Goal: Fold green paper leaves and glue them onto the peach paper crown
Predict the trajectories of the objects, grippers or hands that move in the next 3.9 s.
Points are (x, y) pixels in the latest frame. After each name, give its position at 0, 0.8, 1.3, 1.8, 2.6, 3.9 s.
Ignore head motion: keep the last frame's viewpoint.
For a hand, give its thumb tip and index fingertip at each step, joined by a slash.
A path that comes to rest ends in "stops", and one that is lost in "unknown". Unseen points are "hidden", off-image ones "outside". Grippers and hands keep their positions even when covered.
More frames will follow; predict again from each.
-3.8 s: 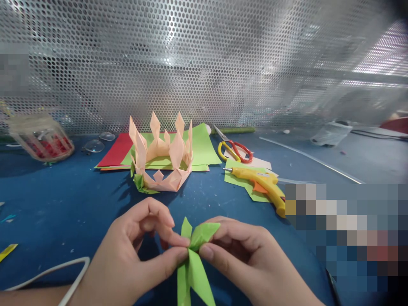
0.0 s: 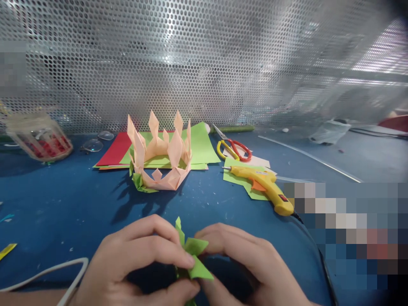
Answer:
green folded paper leaf: (194, 258) (191, 259) (195, 268) (198, 268) (193, 267) (195, 275)
left hand: (185, 275)/(195, 275) (169, 264)/(188, 277) unknown
right hand: (202, 272)/(190, 269) (200, 260)/(193, 266) (202, 247)/(194, 256) (207, 260)/(199, 275) (195, 292)/(193, 277) (205, 257)/(203, 260)

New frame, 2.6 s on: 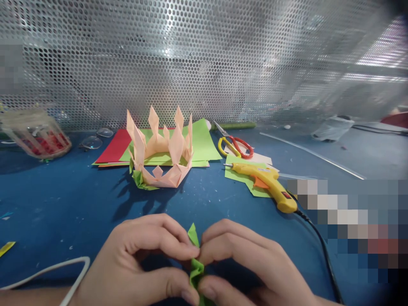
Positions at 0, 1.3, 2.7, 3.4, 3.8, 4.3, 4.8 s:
green folded paper leaf: (196, 266) (198, 274) (205, 271) (191, 277) (192, 275) (192, 277) (200, 276)
left hand: (202, 291)/(201, 266) (188, 258)/(201, 262) (196, 261)/(202, 256) (187, 253)/(189, 252) (190, 252)/(191, 251) (188, 257)/(191, 259) (178, 264)/(198, 285)
right hand: (198, 292)/(196, 277) (207, 255)/(206, 259) (197, 249)/(201, 251) (196, 255)/(193, 255) (194, 254)/(193, 259) (201, 250)/(203, 267) (202, 250)/(206, 267)

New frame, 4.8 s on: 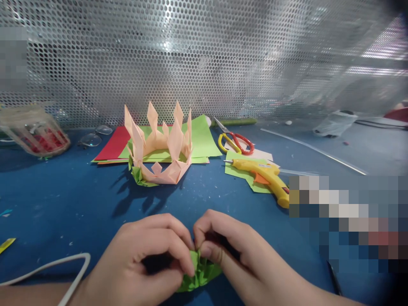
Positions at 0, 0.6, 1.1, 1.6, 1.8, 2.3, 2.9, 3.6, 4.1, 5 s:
green folded paper leaf: (199, 271) (196, 279) (201, 289) (198, 291) (194, 289) (193, 258) (198, 230) (198, 237) (191, 232) (189, 227)
left hand: (177, 259)/(197, 280) (187, 249)/(196, 280) unknown
right hand: (201, 245)/(205, 262) (200, 243)/(204, 259) (195, 257)/(205, 276) (199, 261)/(201, 282) (199, 266)/(198, 274) (193, 247)/(196, 230) (200, 243)/(187, 199) (194, 248)/(189, 209) (196, 237)/(196, 230) (198, 234)/(191, 229)

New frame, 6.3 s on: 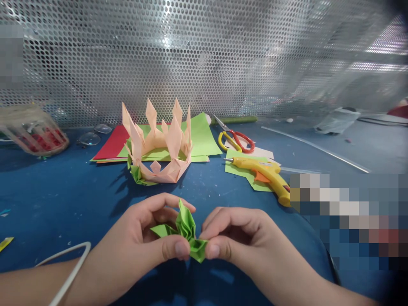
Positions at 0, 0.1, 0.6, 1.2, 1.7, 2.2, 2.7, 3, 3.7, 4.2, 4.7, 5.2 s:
green folded paper leaf: (188, 234) (190, 237) (182, 235) (184, 246) (189, 251) (193, 229) (193, 227) (191, 221) (194, 223) (194, 229) (198, 236) (192, 233)
left hand: (197, 243)/(192, 218) (198, 245)/(192, 214) (192, 255)/(193, 230) (197, 264)/(196, 243) (200, 263)/(198, 212) (190, 255)/(193, 260) (180, 245)/(187, 258) (177, 242)/(190, 254) (185, 248)/(194, 254) (181, 251)/(190, 267) (183, 260)/(188, 258) (181, 257)/(174, 270)
right hand: (191, 258)/(205, 244) (195, 267)/(206, 249) (189, 276)/(204, 251) (185, 267)/(200, 262) (187, 282)/(198, 291) (197, 247)/(200, 257) (196, 252)/(193, 251) (195, 243)/(188, 246) (207, 237)/(200, 252) (212, 250)/(204, 262) (209, 252)/(209, 273) (209, 250)/(220, 284)

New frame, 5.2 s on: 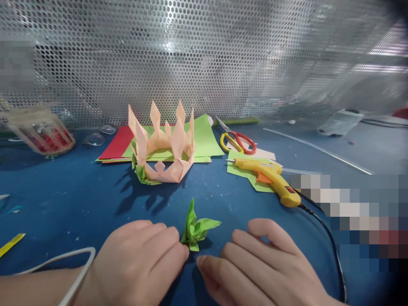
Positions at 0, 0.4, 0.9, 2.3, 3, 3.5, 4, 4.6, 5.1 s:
green folded paper leaf: (196, 229) (199, 240) (201, 248) (201, 245) (202, 243) (198, 236) (197, 221) (195, 226) (195, 231)
left hand: (186, 251)/(178, 265) (189, 257)/(184, 268) (185, 242)/(196, 253) (189, 241)/(199, 252) (180, 235)/(186, 250) (178, 224)/(185, 235) (181, 216)/(183, 215) (184, 233)/(179, 252) (189, 228)/(181, 259)
right hand: (212, 247)/(223, 279) (204, 228)/(201, 230) (208, 244)/(200, 253) (207, 241)/(211, 255) (211, 245)/(198, 239) (202, 250)/(195, 217) (205, 238)/(204, 244) (212, 232)/(204, 242) (212, 234)/(204, 245)

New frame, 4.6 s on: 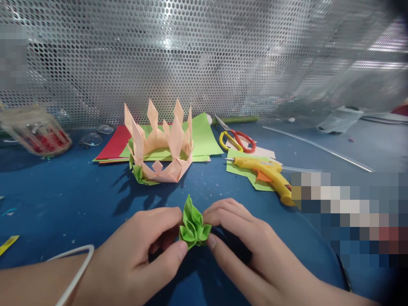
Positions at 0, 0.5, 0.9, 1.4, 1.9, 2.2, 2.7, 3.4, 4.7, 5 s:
green folded paper leaf: (194, 227) (194, 233) (193, 234) (193, 233) (192, 228) (192, 234) (193, 231) (192, 226) (195, 215) (194, 216)
left hand: (182, 235)/(177, 255) (187, 230)/(179, 262) (181, 234)/(172, 265) (177, 231)/(161, 262) (180, 222)/(191, 238) (178, 223)/(192, 233) (180, 222)/(189, 231) (175, 220)/(166, 251) (182, 221)/(176, 249) (179, 220)/(173, 248)
right hand: (211, 234)/(203, 244) (211, 235)/(203, 247) (210, 235)/(200, 247) (214, 241)/(208, 253) (210, 236)/(199, 239) (204, 245)/(197, 248) (208, 244)/(199, 247) (201, 239)/(201, 248) (197, 231)/(211, 242) (195, 235)/(211, 243)

